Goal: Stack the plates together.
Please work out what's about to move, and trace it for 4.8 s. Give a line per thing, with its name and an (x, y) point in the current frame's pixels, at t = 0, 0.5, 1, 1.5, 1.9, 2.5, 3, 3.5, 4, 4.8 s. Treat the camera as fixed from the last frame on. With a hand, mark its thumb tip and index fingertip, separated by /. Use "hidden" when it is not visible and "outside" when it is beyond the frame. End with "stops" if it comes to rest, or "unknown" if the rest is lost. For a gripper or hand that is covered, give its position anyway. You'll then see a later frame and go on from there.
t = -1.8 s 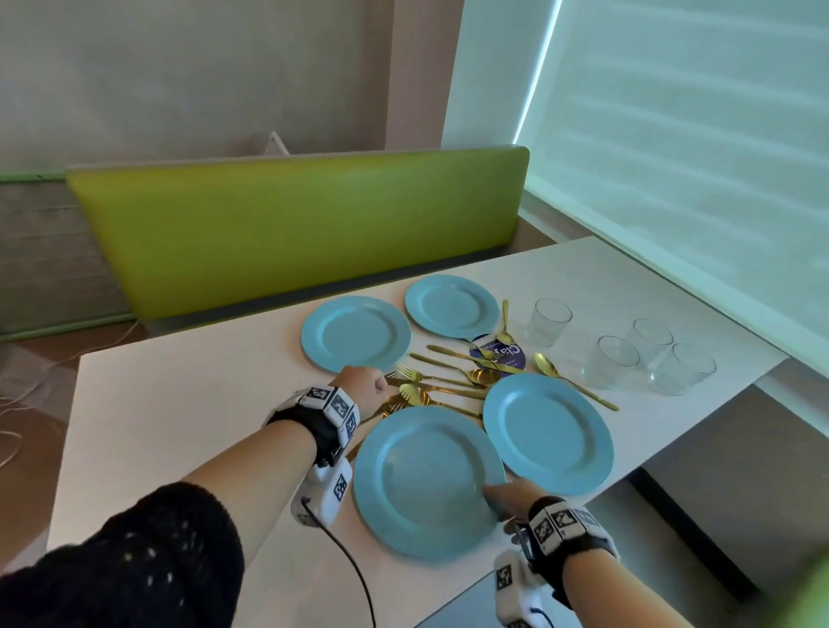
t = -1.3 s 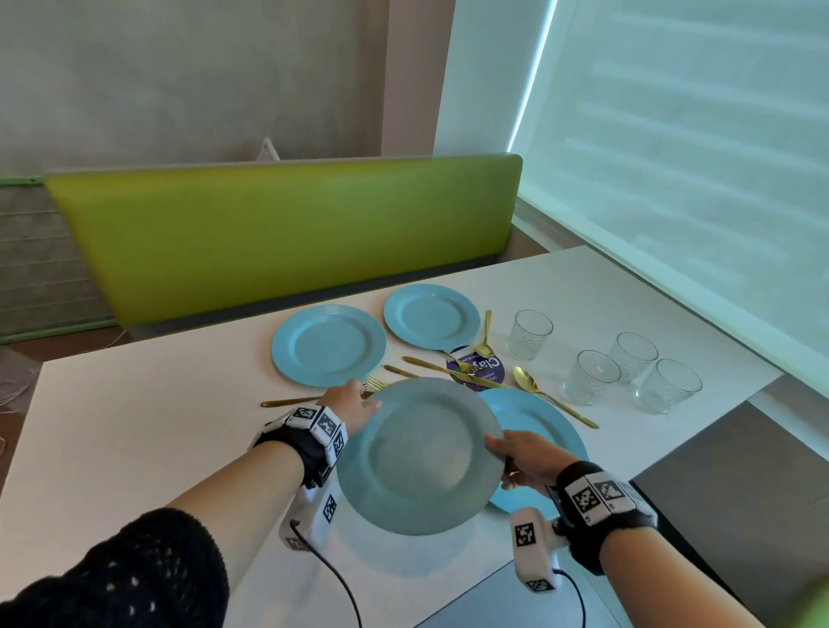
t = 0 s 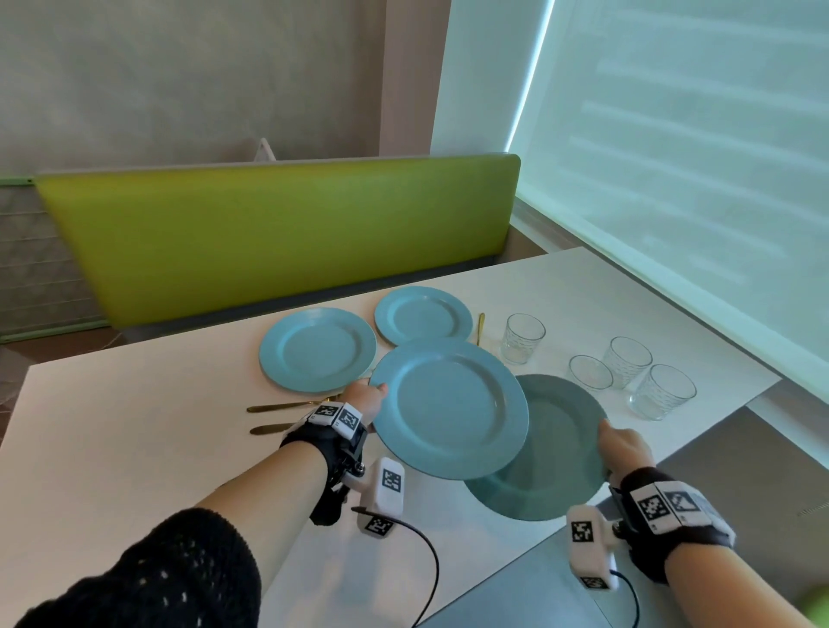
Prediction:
light blue plate: (449, 408) (423, 383) (364, 358) (368, 327) (351, 334) (334, 329) (351, 324) (339, 329) (348, 333) (316, 344)
light blue plate: (541, 447) (454, 397) hidden hidden hidden hidden hidden hidden hidden hidden
light blue plate: (317, 350) (317, 350) (317, 350) (317, 350) (288, 362) (318, 329) hidden hidden hidden hidden
light blue plate: (422, 317) (422, 317) (422, 317) (422, 317) (422, 317) (422, 317) (422, 317) (426, 316) (431, 310) (327, 334)
left hand: (385, 388)/(389, 390) (351, 358)/(354, 362) (298, 345)/(292, 346) (267, 353)/(263, 363) (266, 352)/(267, 371) (256, 332)/(266, 337) (279, 300)/(286, 313) (269, 306)/(273, 316) (276, 307)/(279, 319) (218, 318)/(229, 327)
right hand: (600, 423)/(595, 451) (511, 383)/(493, 393) (429, 338)/(419, 351) (416, 295)/(408, 306) (395, 307)/(387, 319) (383, 303)/(378, 318) (403, 309)/(400, 319) (442, 329)/(448, 337) (453, 320)/(452, 333) (374, 335)/(382, 334)

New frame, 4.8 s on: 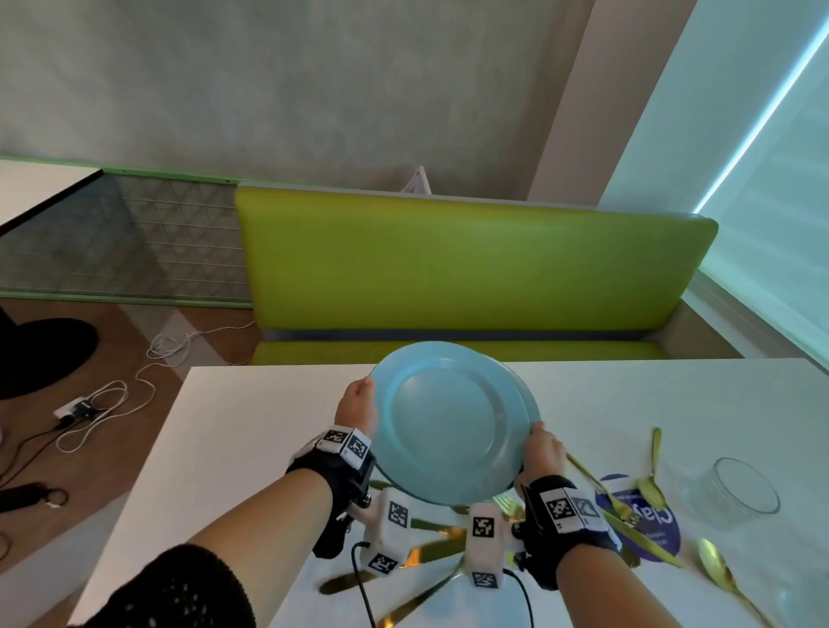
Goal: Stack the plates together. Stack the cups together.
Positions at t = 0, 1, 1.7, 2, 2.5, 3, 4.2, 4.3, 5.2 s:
light blue plate: (448, 422) (273, 468) (270, 442) (271, 425) stops
clear drinking glass: (732, 493) (732, 493) (732, 493) (732, 493) (732, 493) (732, 493) (734, 499) (734, 499) (452, 586)
left hand: (362, 380)/(368, 386) (191, 423)/(186, 441) (193, 412)/(190, 424) (196, 408)/(177, 408) (329, 394)/(322, 388) (593, 462)/(567, 430) (755, 532)/(704, 473) (757, 534)/(705, 475) outside/(445, 539)
right hand: (527, 441)/(532, 438) (325, 430)/(321, 453) (317, 413)/(332, 423) (322, 409)/(348, 420) (462, 456)/(456, 485) (719, 582)/(713, 584) (792, 626)/outside (795, 626)/outside outside/(578, 616)

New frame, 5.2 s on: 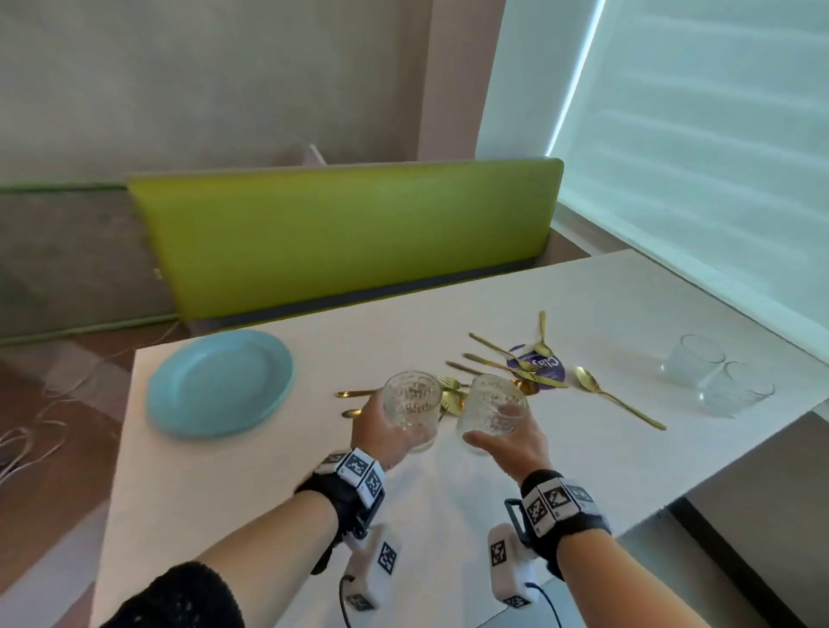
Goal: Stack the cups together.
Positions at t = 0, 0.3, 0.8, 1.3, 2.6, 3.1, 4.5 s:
clear drinking glass: (411, 408) (248, 459) (175, 482) (174, 460) (169, 449) stops
clear drinking glass: (491, 412) (335, 453) (253, 463) (245, 442) (236, 430) stops
left hand: (435, 430)/(400, 392) (281, 482)/(236, 446) (204, 501)/(156, 470) (200, 483)/(159, 447) (333, 390)/(257, 334) (542, 334)/(535, 318) (693, 384)/(665, 353)
right hand: (464, 437)/(496, 410) (318, 489)/(353, 445) (237, 501)/(281, 454) (228, 477)/(273, 433) (377, 418)/(406, 382) (634, 415)/(650, 411) (704, 398)/(735, 398)

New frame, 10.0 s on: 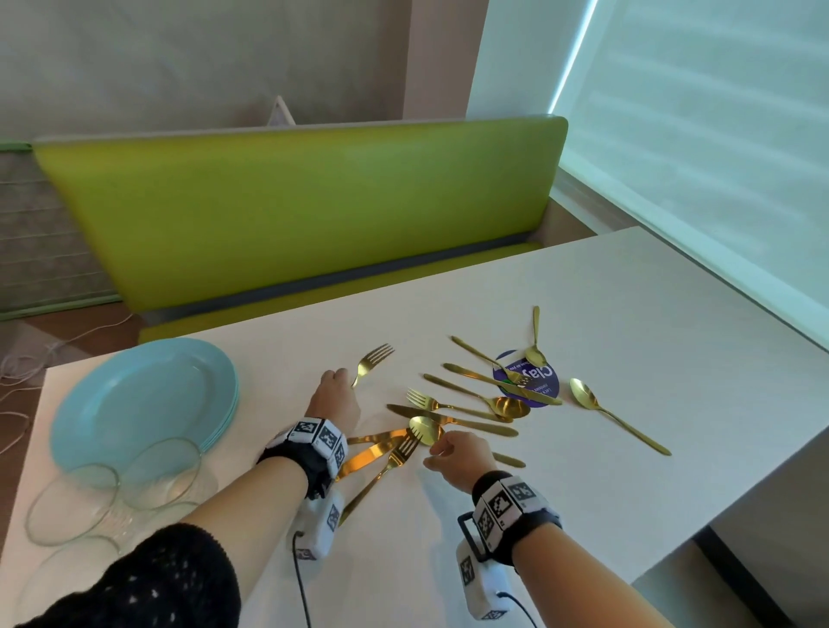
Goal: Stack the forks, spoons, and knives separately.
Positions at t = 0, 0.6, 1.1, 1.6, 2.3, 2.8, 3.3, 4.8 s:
gold fork: (355, 381) (337, 408) (334, 424) (377, 434) (385, 379) (374, 370) (372, 367) (380, 363)
gold fork: (381, 474) (386, 478) (375, 429) (385, 431) hidden hidden hidden hidden
gold fork: (456, 408) (456, 408) (456, 408) (456, 408) (456, 408) (445, 403) (404, 351) hidden
left hand: (345, 389)/(348, 382) (337, 404)/(342, 410) (343, 417)/(348, 425) (374, 446)/(388, 442) (380, 378)/(395, 386) (369, 369)/(382, 377) (373, 364)/(383, 370) (377, 360)/(391, 364)
right hand: (425, 457)/(433, 456) (387, 469)/(399, 472) (367, 420)/(366, 438) (378, 431)/(383, 443) (467, 399)/(460, 393) (454, 397)/(451, 398) (404, 354)/(406, 354) (474, 349)/(482, 357)

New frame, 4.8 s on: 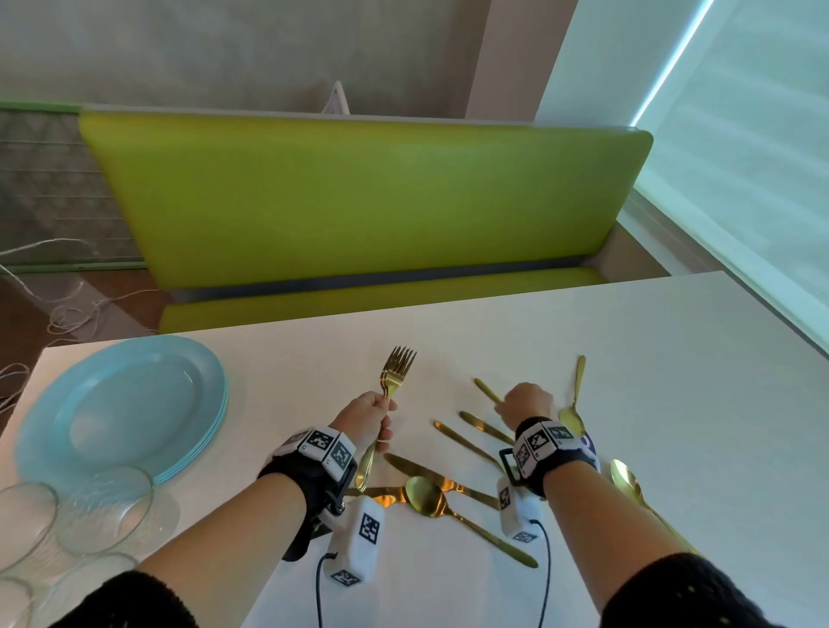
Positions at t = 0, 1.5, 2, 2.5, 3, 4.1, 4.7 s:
gold fork: (383, 407) (401, 469) (409, 477) (378, 447) (373, 449) (399, 448) (393, 424)
gold spoon: (462, 519) (462, 519) (462, 519) (462, 519) (456, 523) (406, 450) (400, 424)
left hand: (380, 401)/(396, 410) (416, 483)/(419, 467) (415, 482)/(421, 483) (384, 445)/(393, 452) (384, 447)/(389, 450) (407, 445)/(415, 454) (401, 418)/(410, 425)
right hand: (499, 402)/(507, 411) (427, 489)/(433, 487) (424, 513)/(422, 501) (468, 517)/(472, 503) (469, 518)/(470, 517) (410, 452)/(414, 464) (494, 448)/(494, 450)

